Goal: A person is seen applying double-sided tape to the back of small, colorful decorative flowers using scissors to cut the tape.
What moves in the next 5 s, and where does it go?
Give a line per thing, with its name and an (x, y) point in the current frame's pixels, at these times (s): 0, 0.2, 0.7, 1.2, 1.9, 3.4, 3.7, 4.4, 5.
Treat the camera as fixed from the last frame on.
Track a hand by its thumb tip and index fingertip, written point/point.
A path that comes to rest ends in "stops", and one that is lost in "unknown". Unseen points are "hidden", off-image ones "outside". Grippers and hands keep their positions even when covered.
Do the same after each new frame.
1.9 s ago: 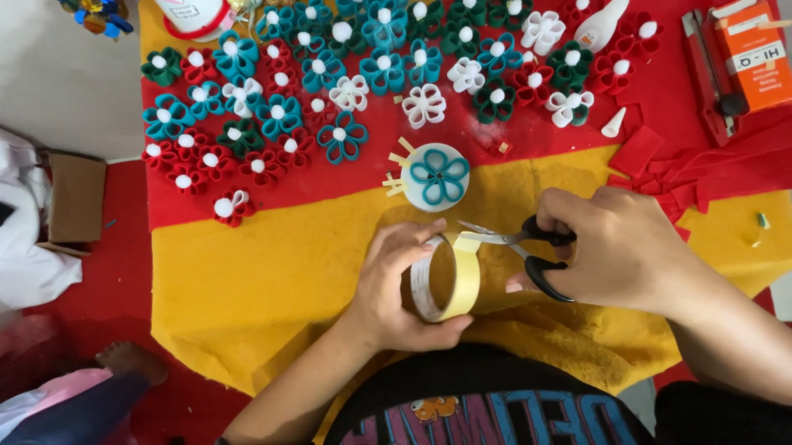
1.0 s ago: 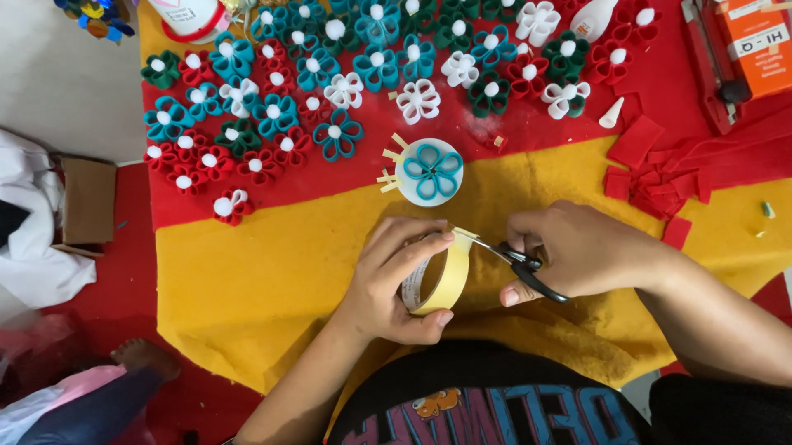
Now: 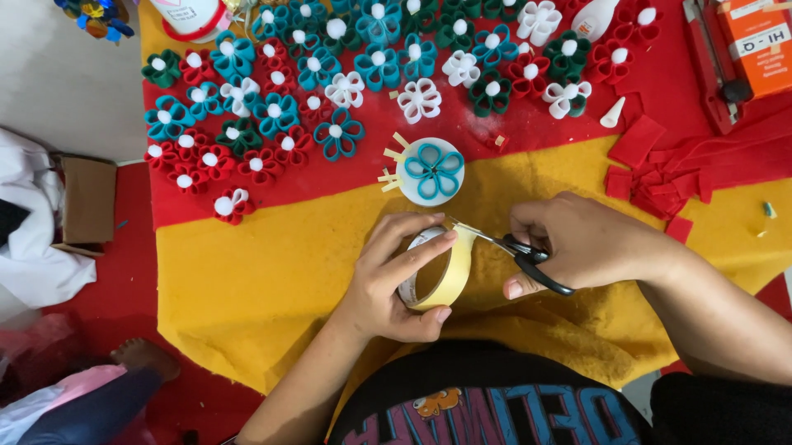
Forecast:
black-handled scissors: (515, 252) (516, 252) (518, 249) (519, 248) (537, 223) (510, 254) (512, 254) (543, 225) (535, 256)
small strip of yellow tape: hidden hidden hidden hidden (489, 202) (389, 170) stops
left hand: (450, 310)/(454, 237) (451, 310)/(453, 236) (453, 308)/(456, 235) (453, 310)/(456, 237) (467, 316)/(445, 235) (392, 175)/(377, 174) (391, 175)/(376, 167) (474, 308)/(450, 298) (460, 310)/(445, 306)
right hand: (506, 299)/(538, 258) (509, 300)/(539, 257) (510, 299)/(543, 256) (512, 294)/(548, 255) (532, 247)/(574, 212) (506, 260)/(545, 239) (511, 259)/(544, 238) (532, 245)/(592, 224) (533, 321)/(548, 235)

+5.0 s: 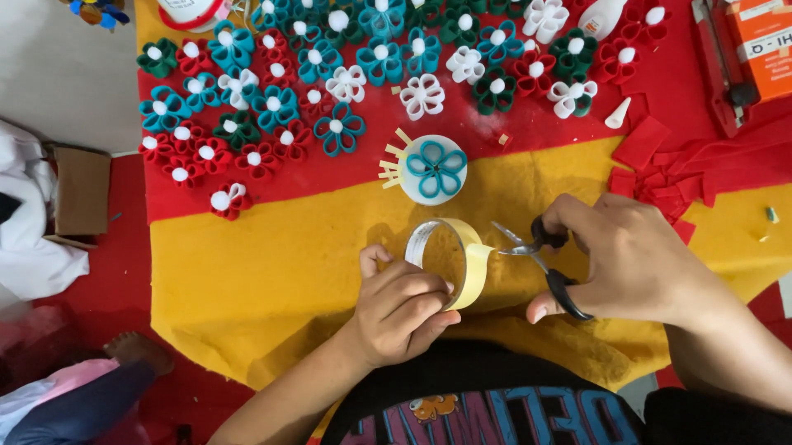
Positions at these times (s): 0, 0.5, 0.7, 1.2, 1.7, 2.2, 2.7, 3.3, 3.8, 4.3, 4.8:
roll of yellow double-sided tape: (447, 263) (450, 266) (448, 265) (446, 264) (446, 263) (445, 264) (445, 264) (419, 266) (420, 272) stops
black-handled scissors: (538, 255) (525, 262) (524, 262) (525, 263) (526, 261) (527, 259) (527, 256) (521, 239) (509, 248) stops
small strip of yellow tape: hidden hidden hidden hidden hidden hidden (483, 240) (472, 229) (467, 241) (467, 241) (441, 179)
left hand: (462, 309)/(447, 305) (465, 314)/(449, 307) (464, 313)/(448, 306) (463, 313)/(447, 306) (462, 312)/(445, 305) (462, 312)/(443, 304) (462, 310)/(444, 305) (462, 287)/(430, 257) (450, 246)/(449, 239) (446, 245)/(447, 243) (418, 173)/(418, 172)
right hand: (535, 320)/(551, 234) (521, 322)/(546, 246) (520, 325)/(546, 246) (519, 318)/(552, 251) (520, 316)/(557, 256) (522, 311)/(563, 252) (519, 295)/(564, 245) (517, 260)/(562, 227) (500, 274)/(544, 230) stops

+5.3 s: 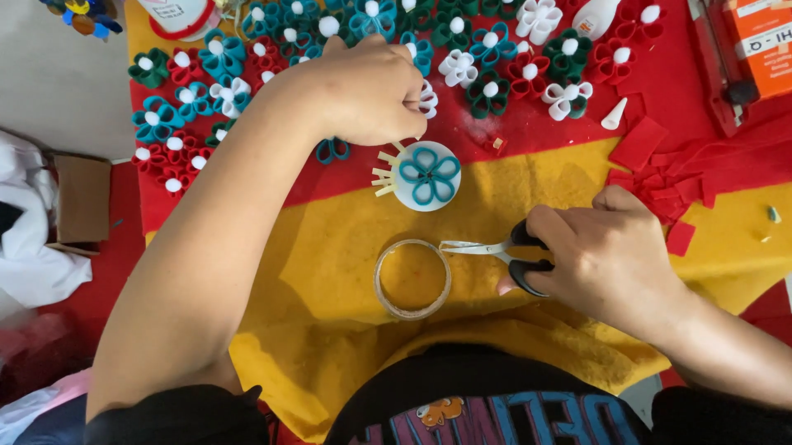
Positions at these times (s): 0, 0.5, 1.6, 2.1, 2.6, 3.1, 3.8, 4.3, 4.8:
black-handled scissors: (506, 251) (508, 249) (508, 251) (506, 252) (507, 250) (508, 250) (511, 255) (517, 263) (465, 277)
small strip of yellow tape: hidden hidden hidden hidden (416, 130) (415, 141) (400, 148) (384, 155) (384, 155)
left hand: (403, 121)/(368, 134) (399, 131)/(387, 137) (396, 147)/(370, 151) (399, 146)/(387, 127) (395, 119)/(393, 119) (404, 149)/(393, 141) (401, 144)/(395, 121) (391, 172)/(373, 171) (452, 303)/(423, 266)
right hand: (496, 279)/(544, 232) (493, 278)/(547, 235) (495, 279)/(545, 234) (492, 279)/(543, 240) (493, 279)/(543, 236) (497, 277)/(545, 236) (497, 279)/(547, 240) (509, 295)/(557, 257) (453, 269)/(474, 249)

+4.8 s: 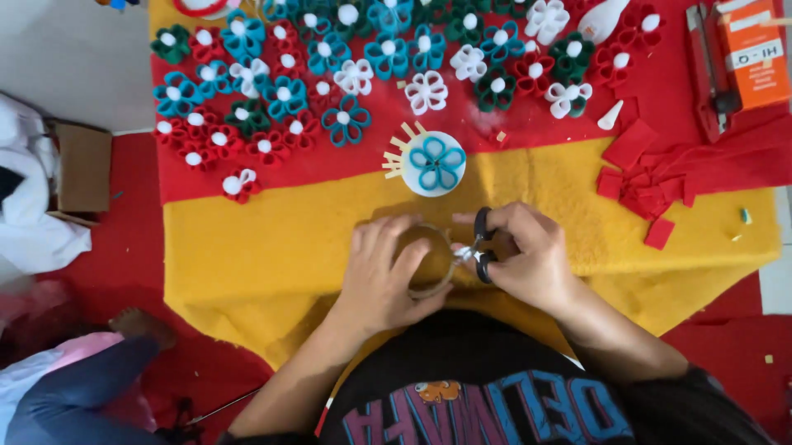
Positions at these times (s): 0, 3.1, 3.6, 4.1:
roll of yellow double-sided tape: (421, 261) (330, 268) stops
black-handled scissors: (476, 250) (564, 214) stops

